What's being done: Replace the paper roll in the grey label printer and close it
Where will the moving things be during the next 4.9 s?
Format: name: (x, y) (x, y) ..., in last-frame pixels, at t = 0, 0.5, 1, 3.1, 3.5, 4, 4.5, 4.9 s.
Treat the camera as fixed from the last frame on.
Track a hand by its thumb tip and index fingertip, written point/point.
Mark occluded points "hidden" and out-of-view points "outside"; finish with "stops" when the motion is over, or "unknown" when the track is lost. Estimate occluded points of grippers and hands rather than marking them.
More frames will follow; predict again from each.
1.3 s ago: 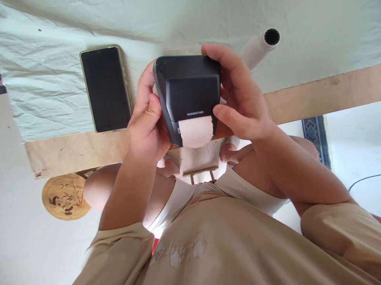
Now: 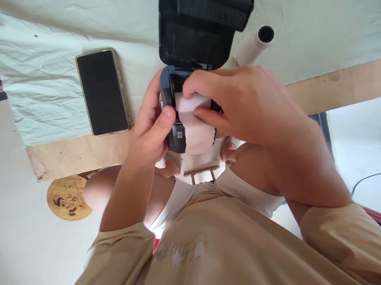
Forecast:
thick white paper roll with small core: (192, 106) (216, 92) (240, 79) hidden hidden (232, 68) stops
thin white paper roll with wide black core: (254, 45) (254, 45) (254, 45) (197, 91) (183, 94) (182, 108) (185, 110) (182, 107)
left hand: (168, 106)/(173, 69) (164, 100)/(172, 69) (164, 98)/(172, 69) (159, 107)/(170, 73) (165, 106)/(174, 73) (165, 107)/(174, 75) (180, 121)/(171, 75) (188, 127)/(169, 71)

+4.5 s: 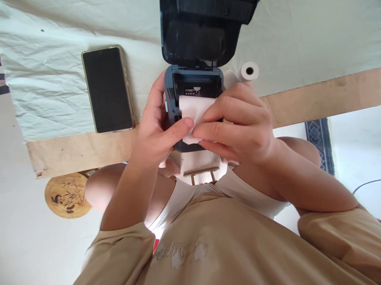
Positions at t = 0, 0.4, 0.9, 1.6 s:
thin white paper roll with wide black core: (196, 109) (195, 107) (199, 109) (197, 140)
left hand: (189, 121)/(181, 74) (196, 127)/(179, 70) (195, 137)/(175, 71) (186, 124)/(184, 85)
right hand: (199, 135)/(196, 134) (207, 124)/(201, 119) (240, 80)/(237, 46) (203, 123)/(200, 70)

